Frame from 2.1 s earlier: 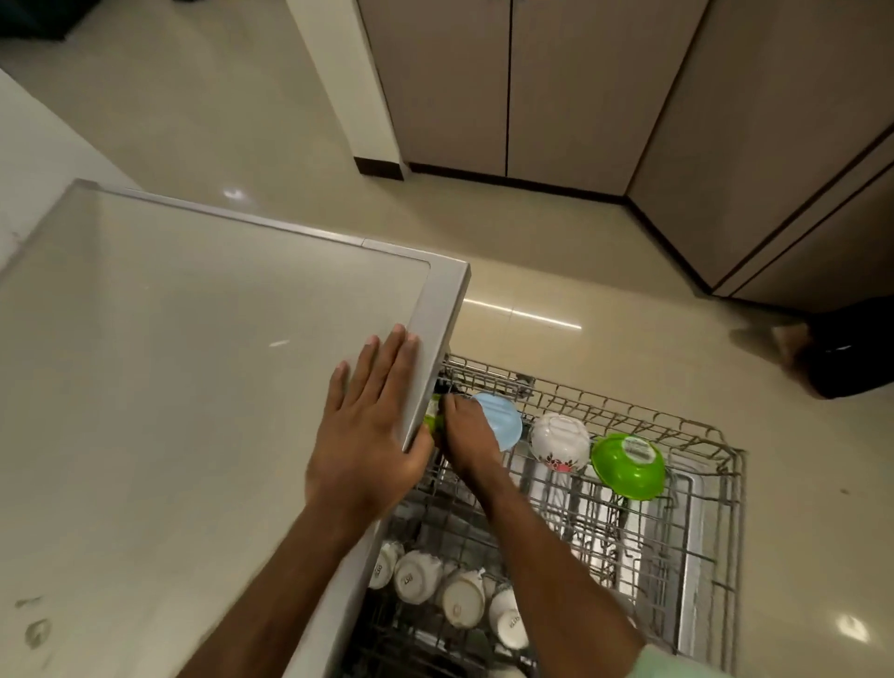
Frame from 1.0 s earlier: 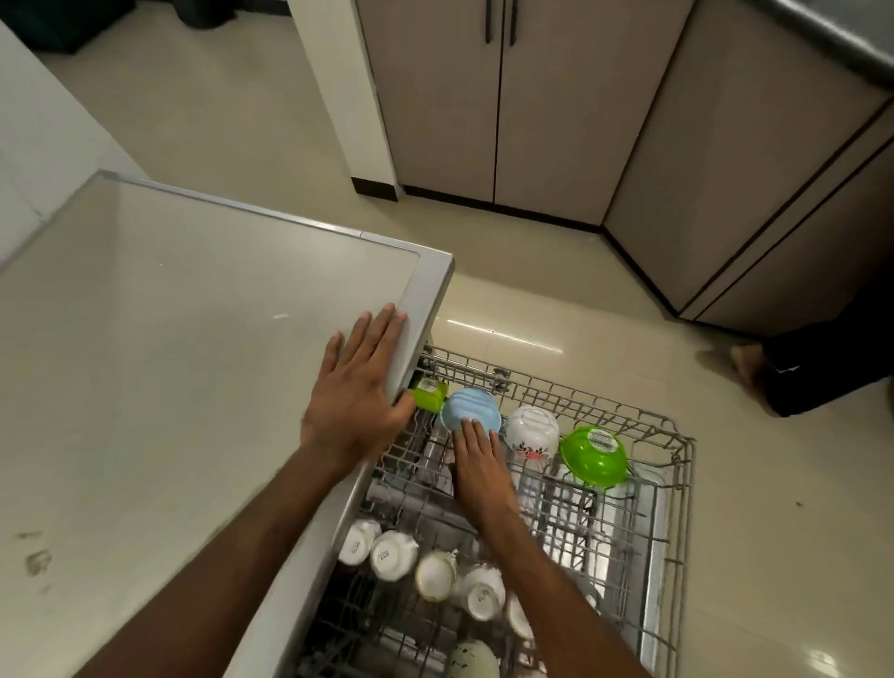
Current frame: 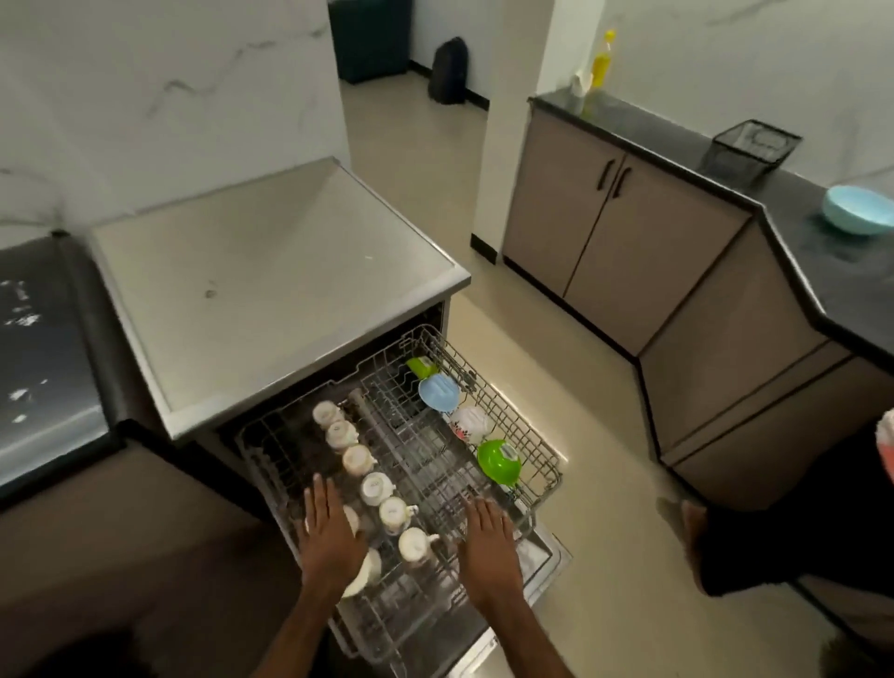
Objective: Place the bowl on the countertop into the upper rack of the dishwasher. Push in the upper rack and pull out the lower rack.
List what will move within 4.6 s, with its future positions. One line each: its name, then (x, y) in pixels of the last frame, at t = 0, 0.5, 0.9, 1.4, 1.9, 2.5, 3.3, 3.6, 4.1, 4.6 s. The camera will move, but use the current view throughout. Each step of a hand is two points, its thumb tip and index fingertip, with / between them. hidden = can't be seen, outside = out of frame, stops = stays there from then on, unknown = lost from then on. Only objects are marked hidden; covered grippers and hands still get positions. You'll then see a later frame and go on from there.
upper dishwasher rack: (400, 472) (400, 472) (400, 472) (400, 472) (406, 476) (400, 468) (387, 447) (388, 445) (382, 434) (379, 429)
left hand: (365, 525)/(324, 480) (439, 589)/(435, 588) (436, 575)/(430, 579) (449, 626)/(451, 625) (408, 619)/(436, 612) (404, 615)/(429, 602) (391, 587)/(406, 565) (385, 584)/(406, 566) (374, 563)/(393, 554) (357, 548)/(380, 539)
right hand: (461, 536)/(475, 494) (495, 573)/(503, 544) (514, 556)/(519, 544) (538, 548)/(529, 555) (523, 508)/(516, 521) (515, 510)/(506, 523) (499, 488)/(491, 496) (493, 484)/(484, 492) (482, 477)/(468, 485) (472, 464)/(459, 471)

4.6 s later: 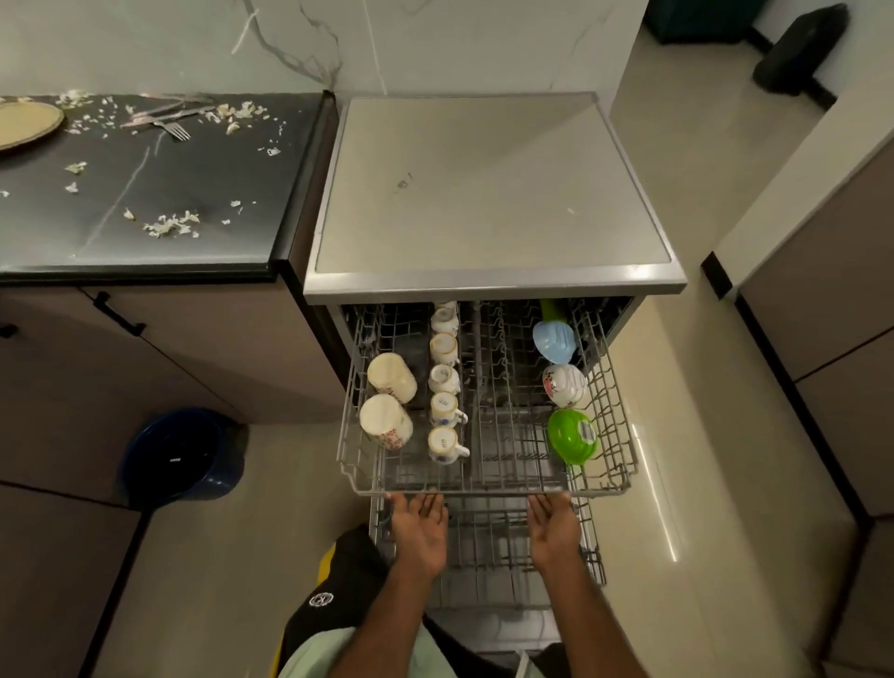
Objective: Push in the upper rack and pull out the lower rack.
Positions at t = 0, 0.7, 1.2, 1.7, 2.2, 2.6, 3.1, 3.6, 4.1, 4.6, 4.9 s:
upper dishwasher rack: (485, 396) (482, 359) (481, 348) (479, 335) (476, 339) (476, 340) (476, 333) (477, 331) (479, 329) stops
left hand: (396, 491)/(423, 498) (396, 416)/(423, 422) (403, 384)/(427, 378) (417, 344)/(432, 347) (430, 392)/(421, 340) (410, 390)/(417, 336) (410, 365)/(418, 318) (416, 371)/(427, 324) (415, 365)/(431, 319) (425, 397)/(414, 346) (409, 410)/(381, 372)
right hand: (557, 494)/(538, 492) (549, 421)/(531, 421) (542, 391)/(530, 386) (536, 352)/(523, 352) (497, 376)/(517, 346) (498, 375)/(514, 340) (499, 359)/(515, 325) (508, 365)/(530, 328) (515, 366)/(532, 325) (491, 382)/(506, 335) (469, 379)/(486, 317)

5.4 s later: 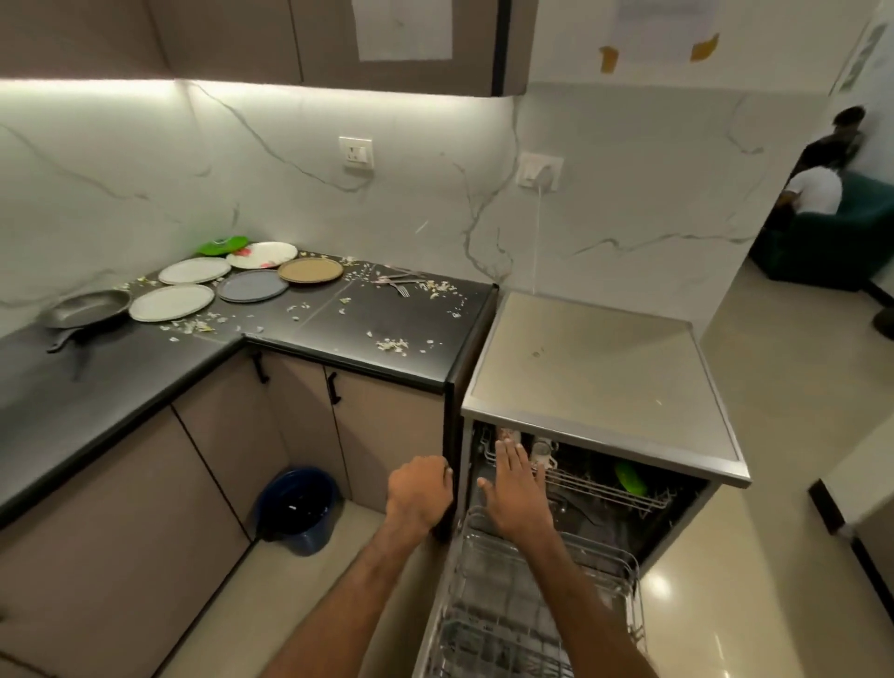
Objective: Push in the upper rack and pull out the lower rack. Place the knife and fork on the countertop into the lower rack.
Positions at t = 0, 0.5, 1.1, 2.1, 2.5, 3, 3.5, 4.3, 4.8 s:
metal fork: (398, 287) (398, 287) (398, 287) (398, 287) (398, 287) (388, 288) (393, 300) (409, 330) (445, 411)
left hand: (450, 464)/(443, 475) (306, 450)/(312, 454) (311, 369)/(313, 356) (367, 300)/(369, 290) (380, 313)/(381, 298) (378, 318)/(382, 301) (379, 316)/(382, 298) (400, 320)/(412, 313) (431, 400)/(428, 398)
right hand: (482, 473)/(503, 437) (350, 466)/(376, 428) (338, 389)/(356, 361) (385, 292)/(399, 279) (386, 283)/(402, 269) (393, 292)/(393, 289) (401, 301)/(399, 308) (409, 333)/(413, 336) (450, 427)/(461, 421)

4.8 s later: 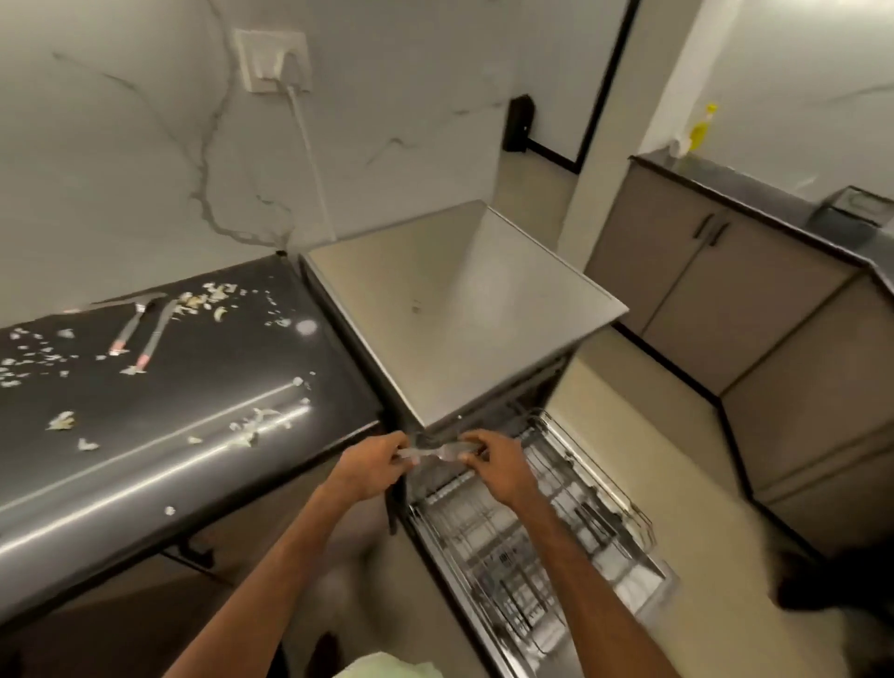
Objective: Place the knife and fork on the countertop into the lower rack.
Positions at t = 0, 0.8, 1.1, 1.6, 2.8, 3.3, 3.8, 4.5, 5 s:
metal fork: (433, 452) (650, 563) (669, 560) (661, 534) (572, 518) stops
left hand: (416, 457)/(405, 458) (607, 558)/(617, 569) (629, 559)/(637, 564) (642, 553)/(652, 557) (557, 533)/(555, 531) stops
right hand: (462, 464)/(462, 447) (694, 568)/(699, 577) (708, 556)/(707, 556) (689, 522)/(685, 522) (590, 504)/(586, 502) (592, 506)/(587, 503) (595, 506)/(590, 503) (595, 505)/(585, 504) (586, 507)/(580, 501)

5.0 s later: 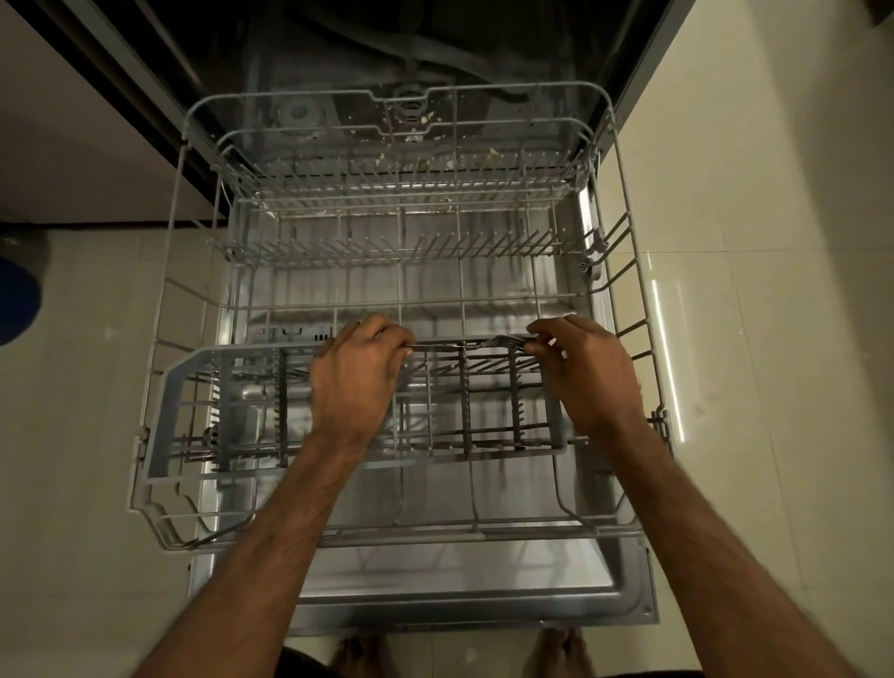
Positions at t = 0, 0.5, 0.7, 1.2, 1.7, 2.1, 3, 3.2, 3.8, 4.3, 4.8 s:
left hand: (409, 355)/(407, 340) (420, 357)/(424, 345) (427, 414)/(443, 376) unknown
right hand: (531, 341)/(531, 323) (575, 353)/(559, 320) (539, 409)/(537, 347) (248, 555)/(284, 221) unknown

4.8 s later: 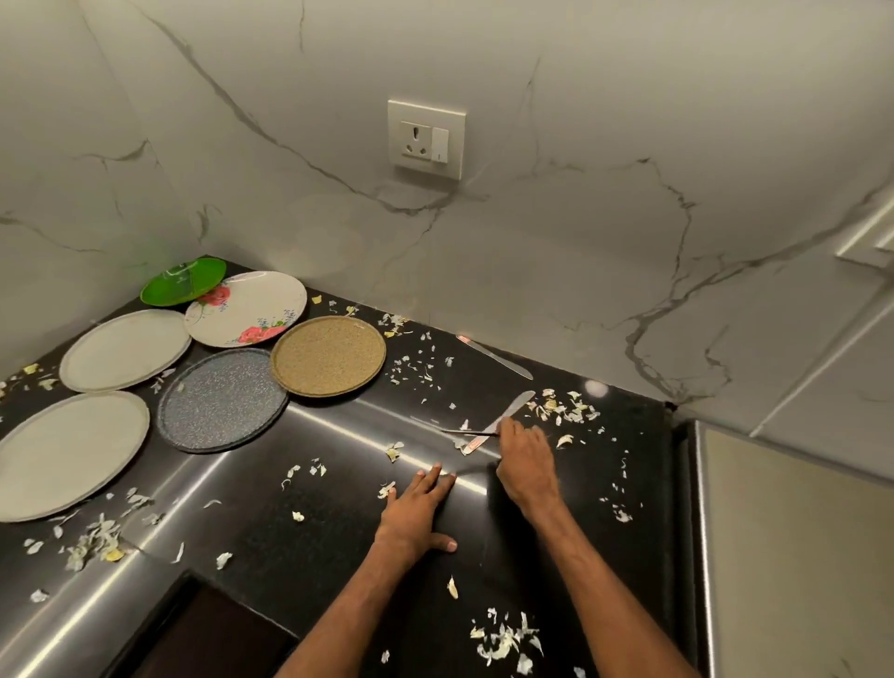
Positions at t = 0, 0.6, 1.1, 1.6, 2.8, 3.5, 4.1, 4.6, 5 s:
metal fork: (464, 431) (519, 621) outside outside outside outside outside outside outside
left hand: (452, 545)/(451, 468) (497, 600)/(517, 584) outside outside outside outside outside outside outside
right hand: (520, 462)/(504, 443) (528, 642)/(545, 647) outside outside outside unknown

